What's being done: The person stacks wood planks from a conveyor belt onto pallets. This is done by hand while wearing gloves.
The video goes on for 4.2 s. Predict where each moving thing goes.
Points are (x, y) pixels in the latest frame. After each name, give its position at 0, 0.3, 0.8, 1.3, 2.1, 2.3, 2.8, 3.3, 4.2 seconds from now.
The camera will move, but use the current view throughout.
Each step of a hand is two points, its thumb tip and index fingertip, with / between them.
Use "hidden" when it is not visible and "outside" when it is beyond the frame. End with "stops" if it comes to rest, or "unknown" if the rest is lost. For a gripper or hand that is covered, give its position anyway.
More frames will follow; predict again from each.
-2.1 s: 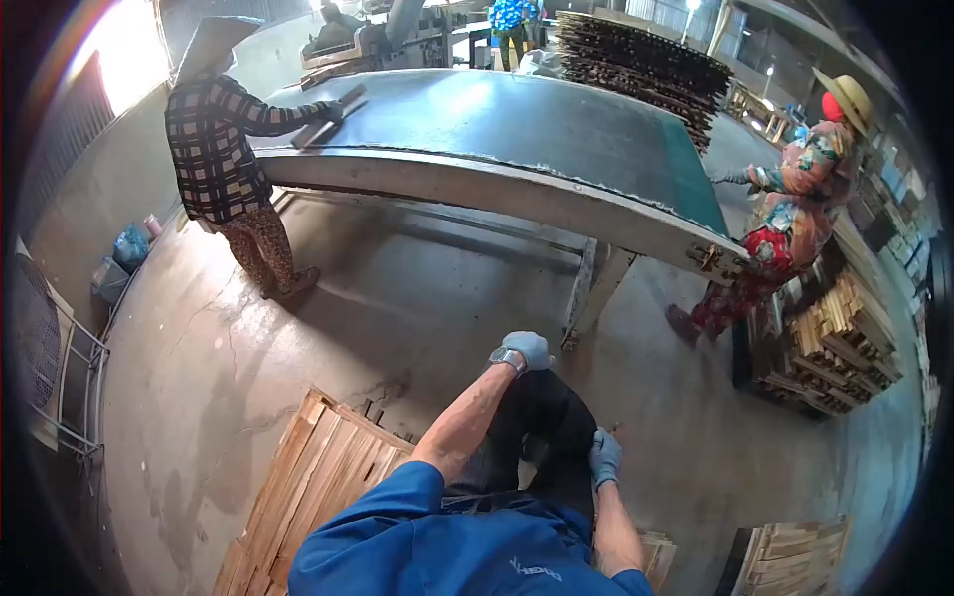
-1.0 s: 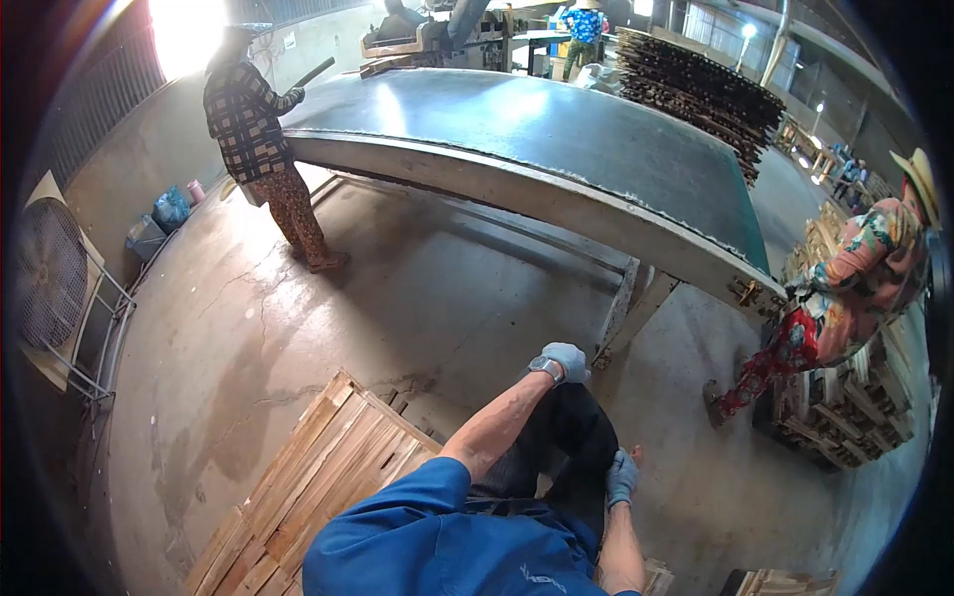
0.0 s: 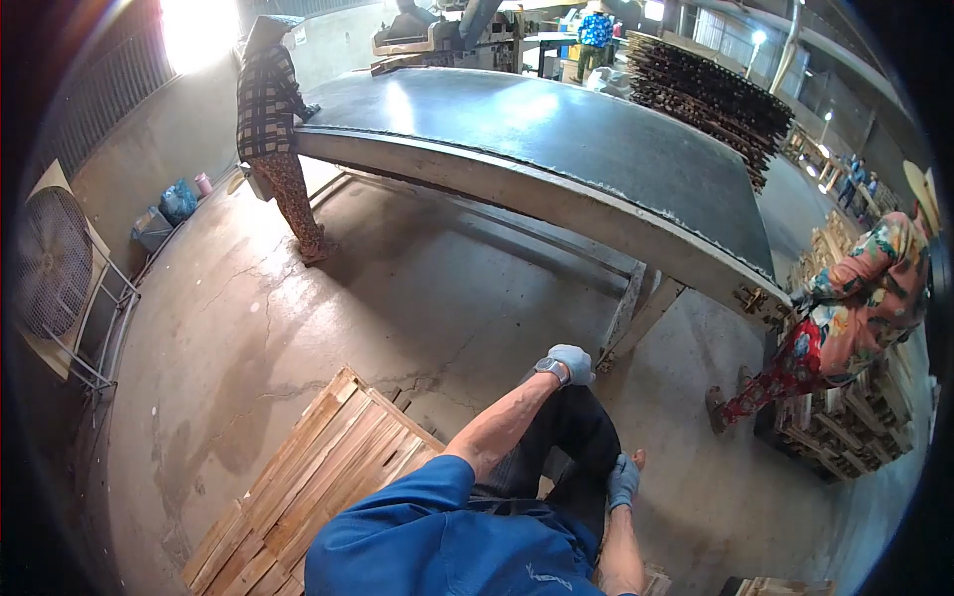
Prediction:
left hand: (591, 377)/(579, 371) (583, 375)/(571, 369) (574, 370)/(561, 364) (556, 365)/(543, 359) (540, 360)/(530, 355) (537, 358)/(527, 354) unknown
right hand: (621, 457)/(621, 456) (614, 458)/(614, 457) (606, 454)/(607, 454) (591, 451)/(595, 450) (580, 449)/(582, 448) (577, 448)/(580, 446) (568, 441)/(571, 439) (562, 430)/(564, 431) (559, 423)/(560, 426)

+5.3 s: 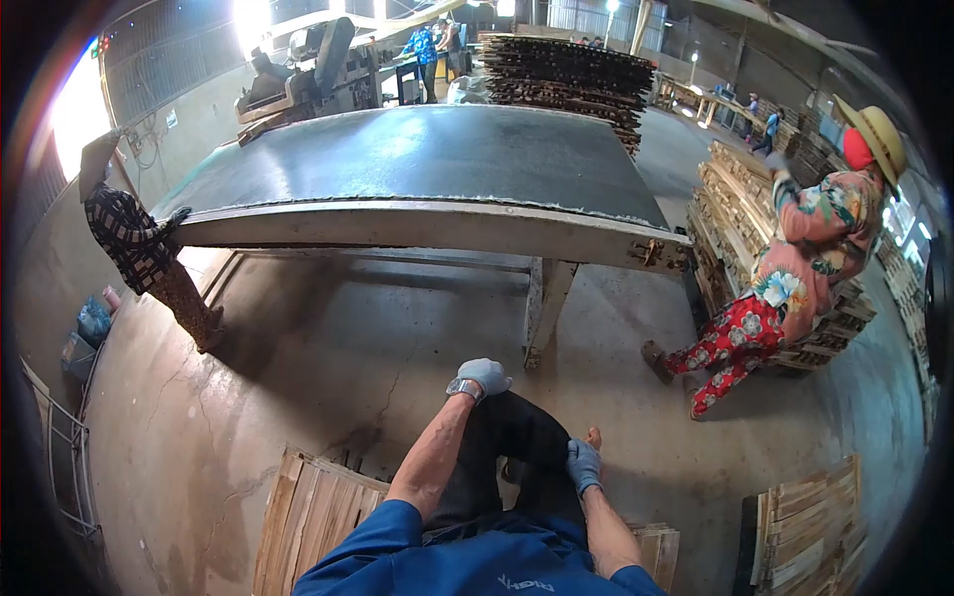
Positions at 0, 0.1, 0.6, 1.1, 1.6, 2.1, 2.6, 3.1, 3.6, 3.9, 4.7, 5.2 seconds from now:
left hand: (510, 381)/(495, 378) (509, 380)/(495, 379) (510, 376)/(495, 372) (444, 381)/(428, 383) (461, 440)/(453, 417) (452, 439)/(444, 419) (461, 441)/(453, 421) (460, 445)/(453, 428) stops
right hand: (571, 443)/(571, 444) (570, 443)/(570, 442) (559, 449)/(568, 443) (532, 477)/(547, 458) (525, 472)/(537, 458) (523, 473)/(534, 457) (523, 472)/(535, 458) stops

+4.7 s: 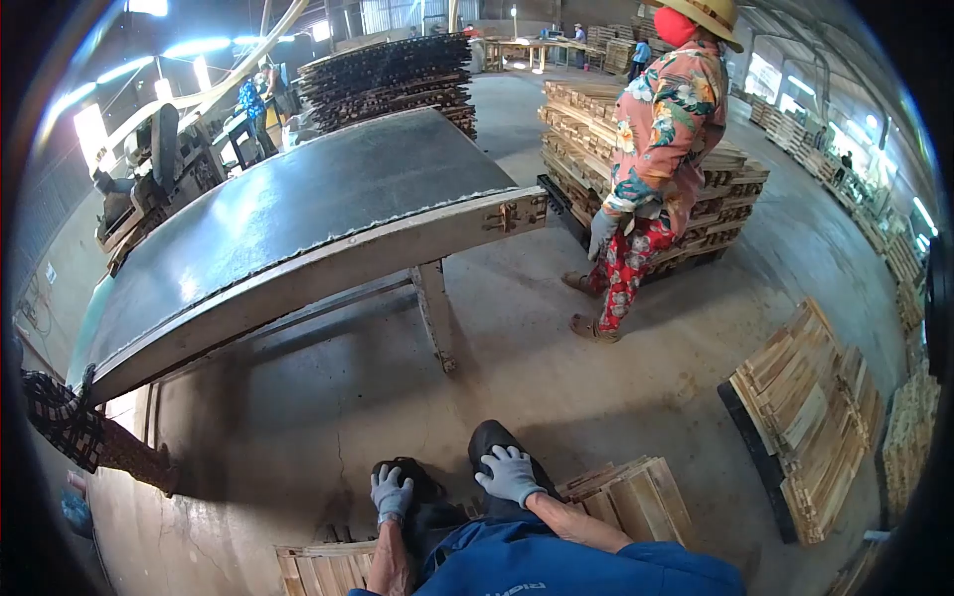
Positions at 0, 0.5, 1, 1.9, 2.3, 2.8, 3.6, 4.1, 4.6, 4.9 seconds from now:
right hand: (479, 477)/(486, 461) (478, 478)/(484, 460) (479, 477)/(483, 456) (462, 411)/(466, 390) (426, 358)/(436, 357) (248, 348)/(252, 340) (179, 297)/(183, 281) (166, 299)/(177, 286) (162, 304)/(170, 292) (156, 315)/(165, 302)

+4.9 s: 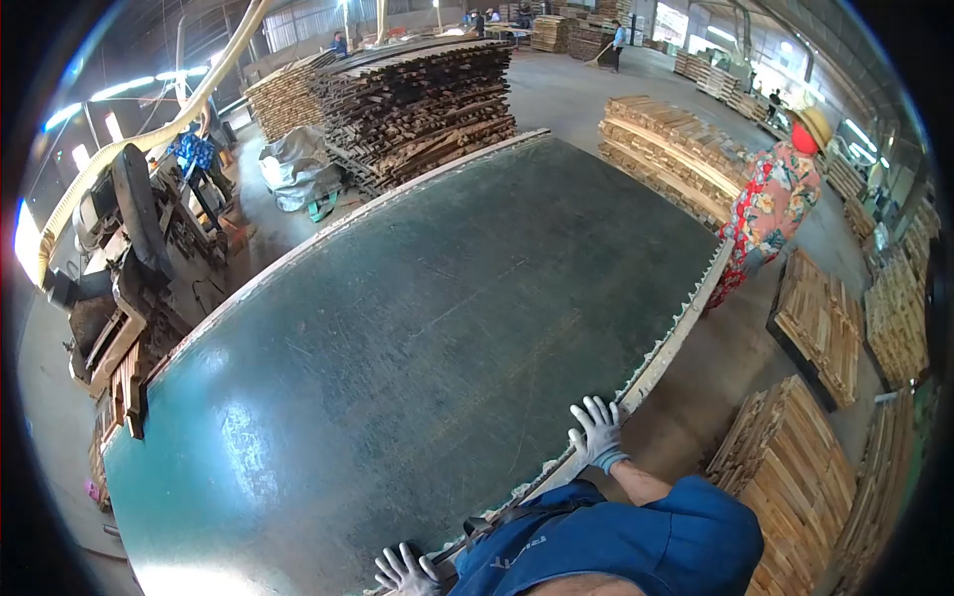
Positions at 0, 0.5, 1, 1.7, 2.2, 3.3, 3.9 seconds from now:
left hand: (425, 559)/(400, 547) (410, 565)/(386, 553) (394, 571)/(374, 563) (377, 580)/(357, 570) (365, 583)/(343, 571) (336, 590)/(317, 578) (324, 593)/(305, 580)
right hand: (572, 436)/(576, 410) (555, 447)/(559, 421) (542, 458)/(548, 432) (525, 475)/(531, 449) (507, 484)/(516, 460) (471, 510)/(479, 487) (452, 523)/(461, 501)

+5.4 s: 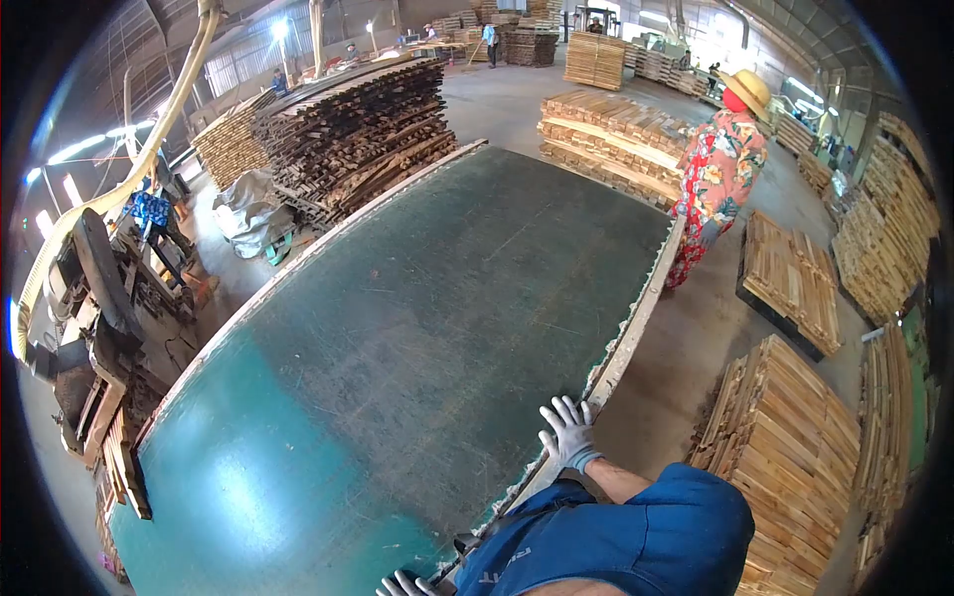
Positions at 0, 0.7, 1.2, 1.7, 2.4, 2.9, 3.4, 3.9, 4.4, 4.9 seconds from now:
left hand: (424, 579)/(395, 572) (405, 593)/(379, 586) outside/(371, 595) outside outside unknown

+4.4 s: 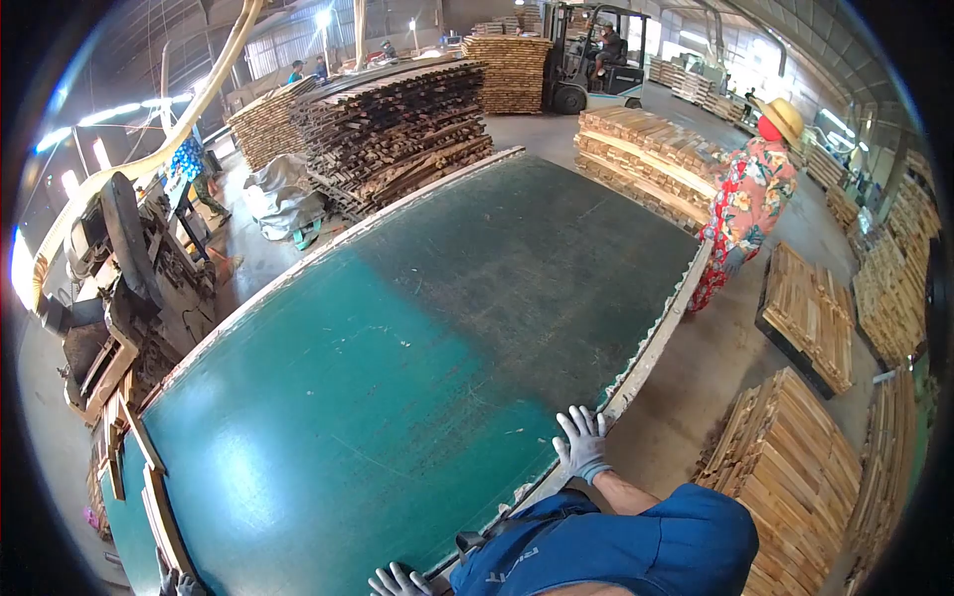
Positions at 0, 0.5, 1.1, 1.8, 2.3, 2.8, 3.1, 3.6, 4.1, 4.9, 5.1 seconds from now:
left hand: (416, 573)/(391, 564) (403, 581)/(380, 572) (388, 593)/(367, 584) outside/(353, 591) outside outside outside outside/(196, 573) outside/(196, 576) outside outside/(209, 575)

